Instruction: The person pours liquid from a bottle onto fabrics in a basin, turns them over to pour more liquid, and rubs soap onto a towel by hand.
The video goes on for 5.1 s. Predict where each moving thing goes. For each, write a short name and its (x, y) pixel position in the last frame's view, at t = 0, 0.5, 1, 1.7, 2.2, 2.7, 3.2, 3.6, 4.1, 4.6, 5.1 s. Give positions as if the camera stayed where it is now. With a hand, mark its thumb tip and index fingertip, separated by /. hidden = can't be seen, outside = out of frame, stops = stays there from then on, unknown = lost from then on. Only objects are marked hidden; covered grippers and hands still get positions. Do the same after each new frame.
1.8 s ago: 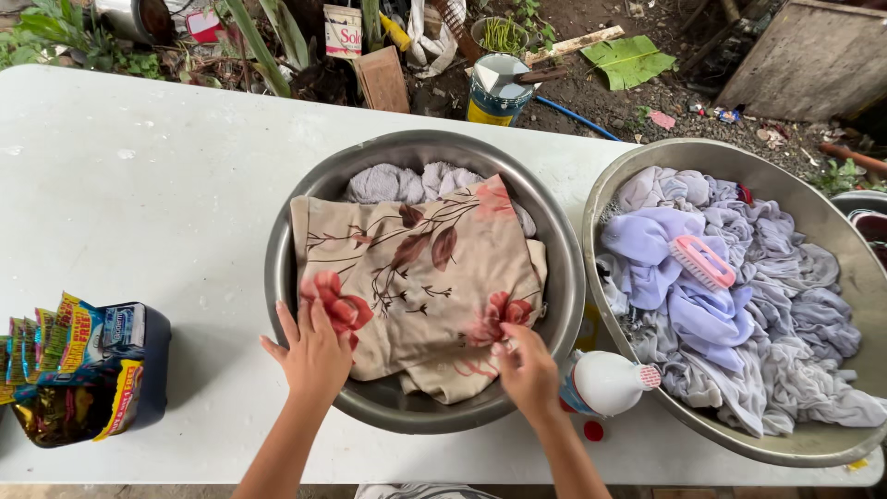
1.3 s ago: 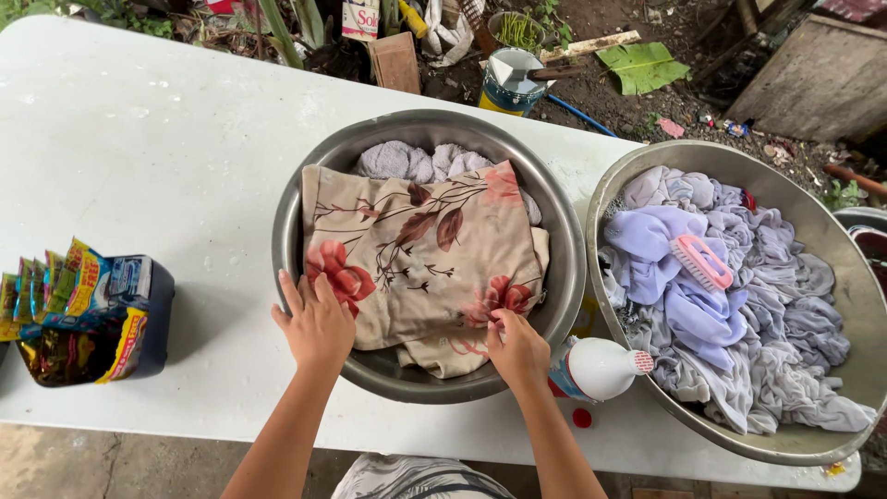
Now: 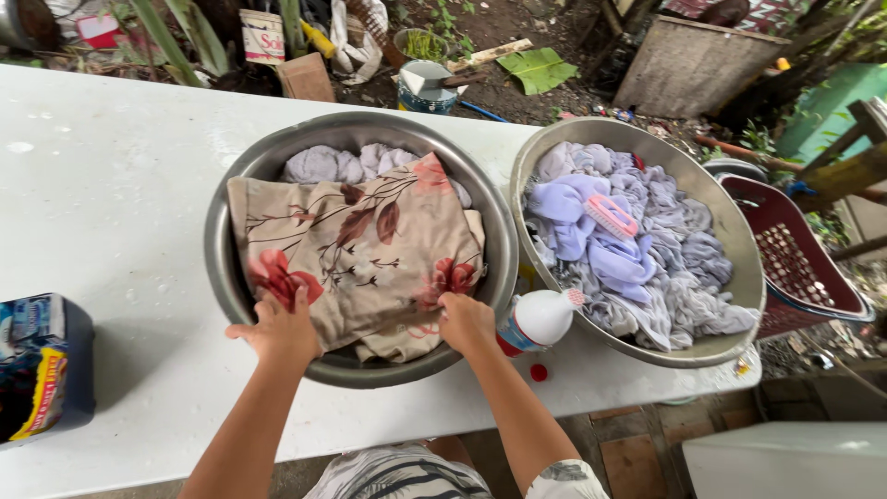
white plastic bleach bottle: (535, 320) (535, 320) (544, 325) (538, 307) (418, 306) (403, 303) (418, 294) (443, 278) (496, 276) (545, 265) (558, 251)
left hand: (315, 349)/(299, 287) (308, 346)/(288, 293) (288, 337)/(281, 299) (281, 332)/(273, 301) (280, 331)/(264, 300) stops
right hand: (444, 314)/(441, 303) (493, 360)/(548, 356) (509, 336)/(559, 319) (539, 324)/(582, 290) (442, 321)/(415, 285) (433, 308)/(398, 281) (437, 305)/(413, 270) (469, 287)/(439, 254) (516, 293)/(487, 254) (560, 278)/(535, 242) (567, 274)/(548, 229)

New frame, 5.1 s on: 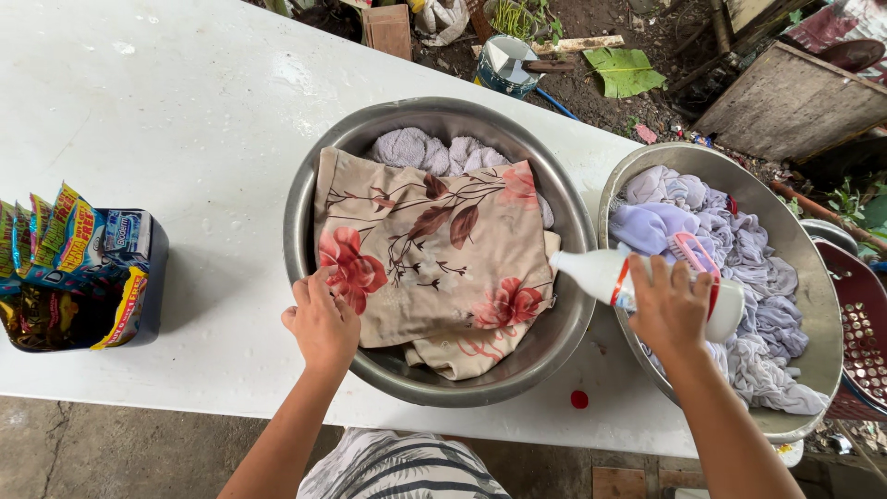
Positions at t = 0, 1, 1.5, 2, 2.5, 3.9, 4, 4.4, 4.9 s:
white plastic bleach bottle: (650, 287) (655, 274) (652, 245) (667, 232) (658, 261) (709, 310) (709, 311) (680, 307) (704, 308)
right hand: (642, 308)/(636, 258) (643, 291)/(645, 239) (635, 268)/(647, 212) (647, 250)/(667, 199) (641, 281)/(646, 227) (696, 330)/(674, 280) (699, 319)/(673, 279) (675, 317)/(648, 280) (698, 314)/(673, 275)

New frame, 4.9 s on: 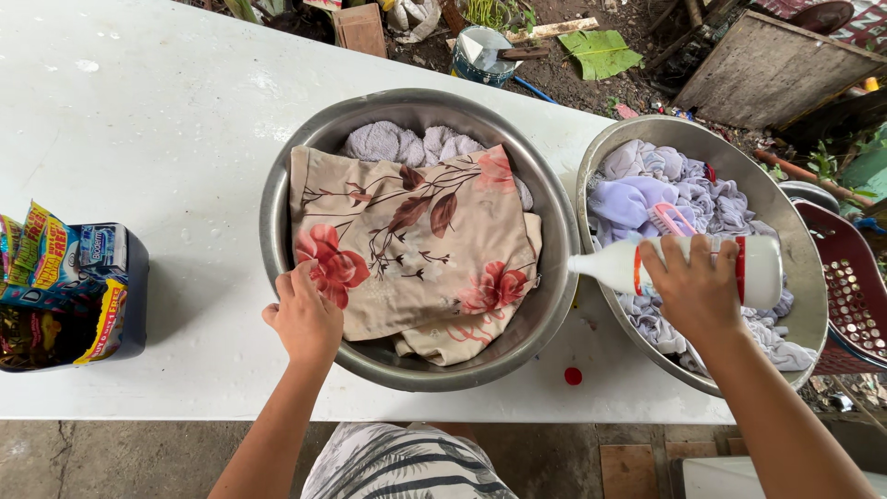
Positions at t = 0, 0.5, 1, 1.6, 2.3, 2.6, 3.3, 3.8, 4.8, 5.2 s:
white plastic bleach bottle: (679, 269) (628, 274) (497, 240) (472, 202) (600, 340) (601, 329) stops
beige floral cloth: (413, 244) (412, 243) (392, 245) (395, 257) (429, 256) (436, 253) (477, 230) (421, 277) (412, 290) (396, 297)
left hand: (318, 300)/(312, 264) (319, 297)/(310, 263) (314, 297)/(297, 264) (321, 302)/(307, 270) (358, 298)/(343, 253) (358, 272)/(350, 265) (478, 229)/(490, 192) (421, 347)/(407, 312) (381, 301)/(377, 301) (344, 282)/(347, 271)
right hand: (677, 277)/(650, 241) (622, 303)/(600, 254) (508, 258)/(480, 219) (474, 230)/(477, 168) (569, 351)/(618, 340) (576, 339)/(640, 338) (482, 273)/(485, 248) (389, 300)/(388, 264) (408, 319)/(403, 292) (398, 324)/(399, 319)

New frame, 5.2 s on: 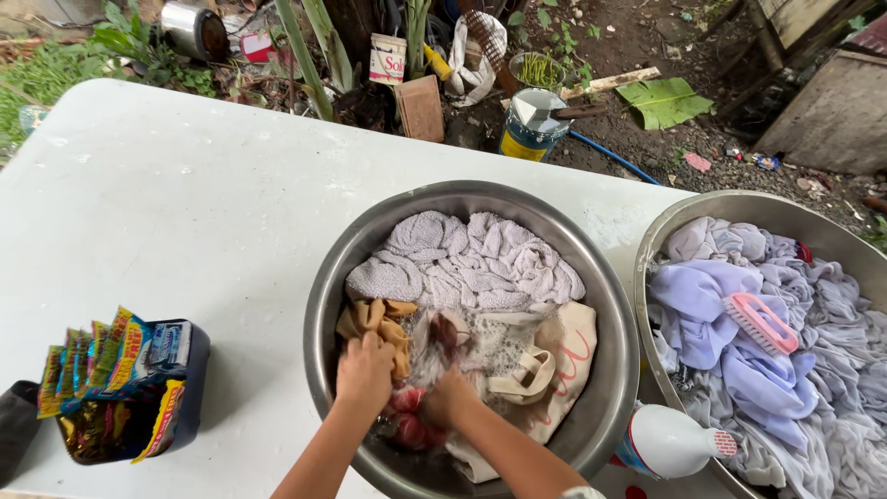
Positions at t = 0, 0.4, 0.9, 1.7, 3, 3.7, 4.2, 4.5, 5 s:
white plastic bleach bottle: (664, 444) (664, 444) (664, 444) (664, 444) (664, 444) (664, 444) (659, 424) (665, 430) (645, 411)
beige floral cloth: (432, 381) (435, 415) (435, 415) (435, 415) (435, 415) hidden hidden hidden hidden
mustard-brown cloth: (377, 333) (392, 335) (463, 316) (560, 218) (578, 300) (488, 351) (487, 358) (481, 363) (474, 363)
left hand: (379, 368)/(382, 355) (401, 310)/(393, 303) (443, 199)/(422, 193) (309, 73)/(388, 127) (450, 221)/(423, 81) (406, 368)/(385, 352) (392, 385)/(375, 391) (384, 379)/(375, 388) (375, 387)/(377, 394)
right hand: (434, 409)/(436, 401) (412, 389)/(420, 333) (545, 272)/(543, 272) outside outside (679, 461)/(739, 472) (604, 421)/(653, 404) (608, 426)/(679, 413) (632, 422)/(696, 378)

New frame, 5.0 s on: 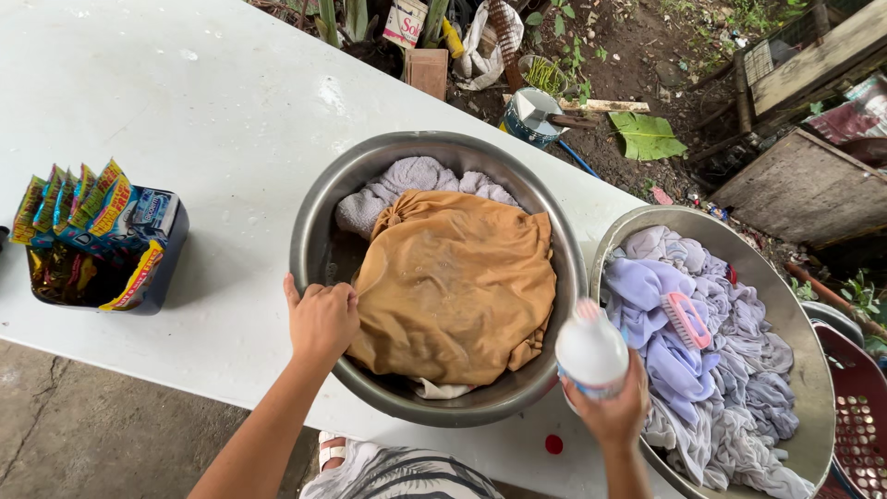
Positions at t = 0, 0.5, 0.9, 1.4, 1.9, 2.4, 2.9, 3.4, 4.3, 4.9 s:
white plastic bleach bottle: (592, 352) (565, 337) (556, 361) (487, 339) (535, 287) (518, 283) (553, 264) (583, 274) (615, 293) (575, 303)
right hand: (571, 375)/(634, 346) (558, 363)/(606, 307) (564, 386)/(570, 348) (521, 386)/(529, 312) (583, 320)/(578, 258) (568, 322)/(569, 254) (590, 300)/(595, 246) (621, 318)/(622, 257) (651, 339)/(653, 281) (613, 343)/(610, 287)

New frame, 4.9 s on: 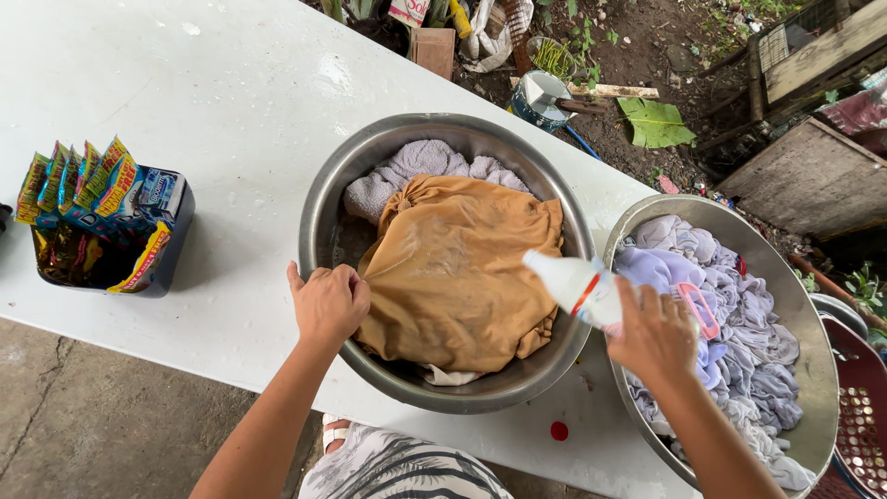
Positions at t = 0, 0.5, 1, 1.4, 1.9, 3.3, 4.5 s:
white plastic bleach bottle: (589, 294) (581, 333) (602, 345) (596, 357) (625, 352) (535, 357) (629, 359)
right hand: (623, 334)/(622, 278) (620, 372)/(607, 313) (644, 386)/(627, 325) (636, 401)/(629, 335) (662, 399)/(665, 339) (567, 390)/(551, 335) (662, 410)/(660, 347)

